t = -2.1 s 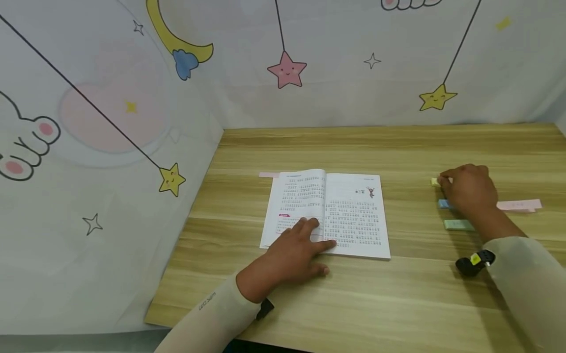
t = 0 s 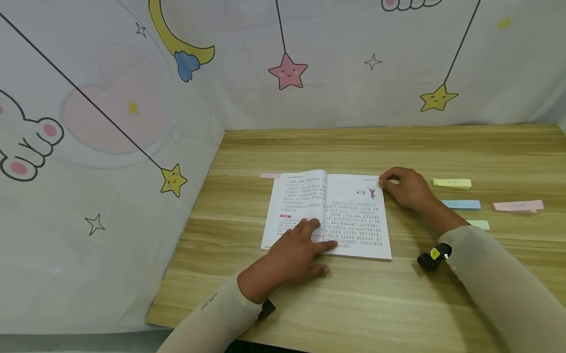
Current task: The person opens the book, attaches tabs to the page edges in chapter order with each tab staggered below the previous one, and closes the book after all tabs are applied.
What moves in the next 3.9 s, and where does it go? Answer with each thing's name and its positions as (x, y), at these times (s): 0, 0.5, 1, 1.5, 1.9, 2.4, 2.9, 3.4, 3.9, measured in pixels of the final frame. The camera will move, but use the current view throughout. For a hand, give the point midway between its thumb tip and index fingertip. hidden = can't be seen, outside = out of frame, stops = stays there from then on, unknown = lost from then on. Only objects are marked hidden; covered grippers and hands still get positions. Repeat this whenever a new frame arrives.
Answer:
yellow sticky tab: (389, 182) (389, 182) (388, 183) (387, 183) (393, 183) (374, 167) (295, 163) (276, 181) (276, 181)
left hand: (327, 256) (327, 256) (327, 256) (327, 255) (327, 255) (328, 238) (311, 210) (315, 231) (320, 220)
right hand: (373, 181) (372, 181) (372, 182) (375, 198) (381, 223) (364, 234) (328, 257) (367, 228) (341, 239)

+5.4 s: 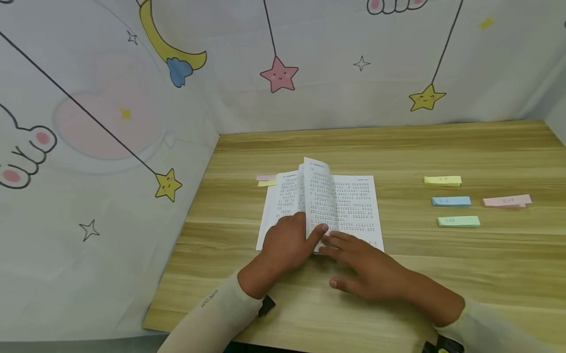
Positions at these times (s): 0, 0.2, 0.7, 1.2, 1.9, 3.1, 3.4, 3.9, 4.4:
left hand: (308, 226) (298, 223) (313, 232) (309, 213) (315, 216) (308, 228) (311, 222) (297, 210) (311, 221)
right hand: (321, 258) (339, 241) (365, 230) (337, 245) (331, 245) (369, 230) (351, 230) (352, 231) (341, 234)

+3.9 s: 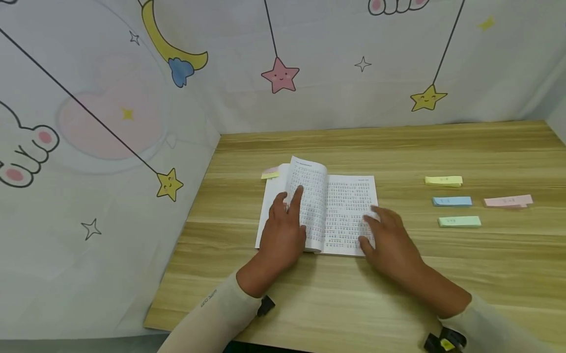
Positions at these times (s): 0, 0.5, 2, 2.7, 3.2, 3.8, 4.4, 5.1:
blue sticky tab: (452, 201) (452, 201) (452, 201) (452, 201) (452, 201) (440, 201) stops
left hand: (298, 209) (312, 221) (307, 230) (315, 243) stops
right hand: (353, 231) (341, 234) (347, 242) (353, 243) (417, 202) (433, 200) stops

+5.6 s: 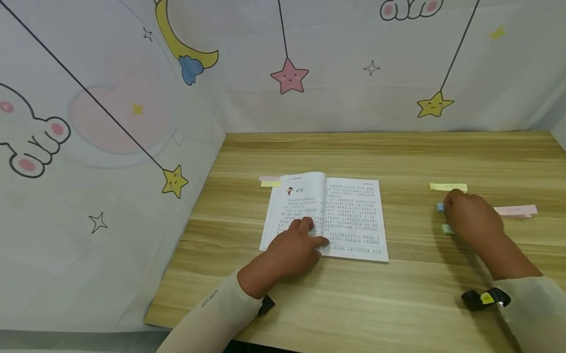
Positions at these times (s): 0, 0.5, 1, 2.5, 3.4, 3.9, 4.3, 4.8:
blue sticky tab: (443, 206) (411, 196) (390, 191) hidden (391, 194) (320, 164) (299, 172) (279, 187)
left hand: (317, 246) (317, 246) (317, 246) (317, 246) (320, 243) (318, 214) (307, 217) (314, 216)
right hand: (438, 206) (396, 192) (372, 192) (371, 198) (374, 233) (337, 242) (353, 232) (352, 232)

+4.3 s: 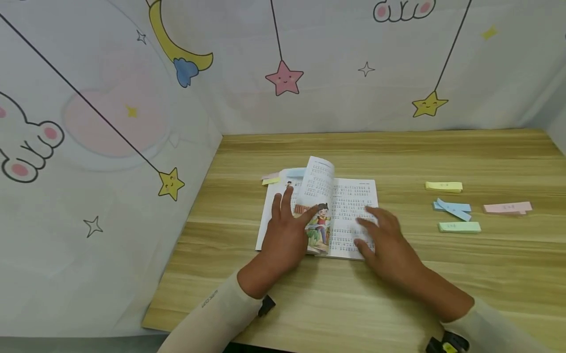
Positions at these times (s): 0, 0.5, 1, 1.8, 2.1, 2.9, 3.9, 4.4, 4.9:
blue sticky tab: (294, 173) (274, 189) stops
left hand: (303, 217) (311, 217) (305, 218) (304, 220) (317, 223) (319, 233) (317, 232) (309, 212) (313, 230)
right hand: (350, 232) (349, 232) (362, 229) (358, 233) (349, 236) (368, 235) (368, 237) (328, 258) (367, 234)

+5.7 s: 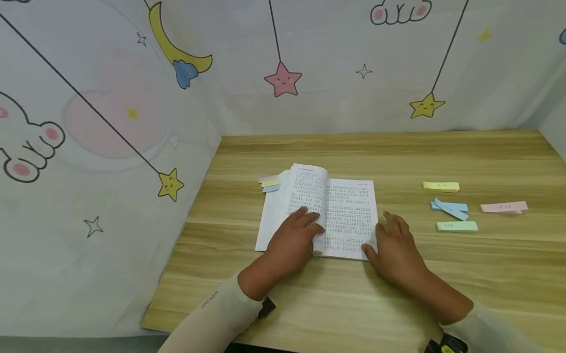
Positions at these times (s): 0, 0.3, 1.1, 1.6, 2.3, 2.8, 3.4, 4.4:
left hand: (310, 232) (315, 234) (304, 223) (315, 219) (314, 230) (307, 214) (305, 232) (304, 220)
right hand: (365, 235) (366, 236) (362, 231) (336, 249) (366, 235) (337, 247) (367, 237) (361, 233)

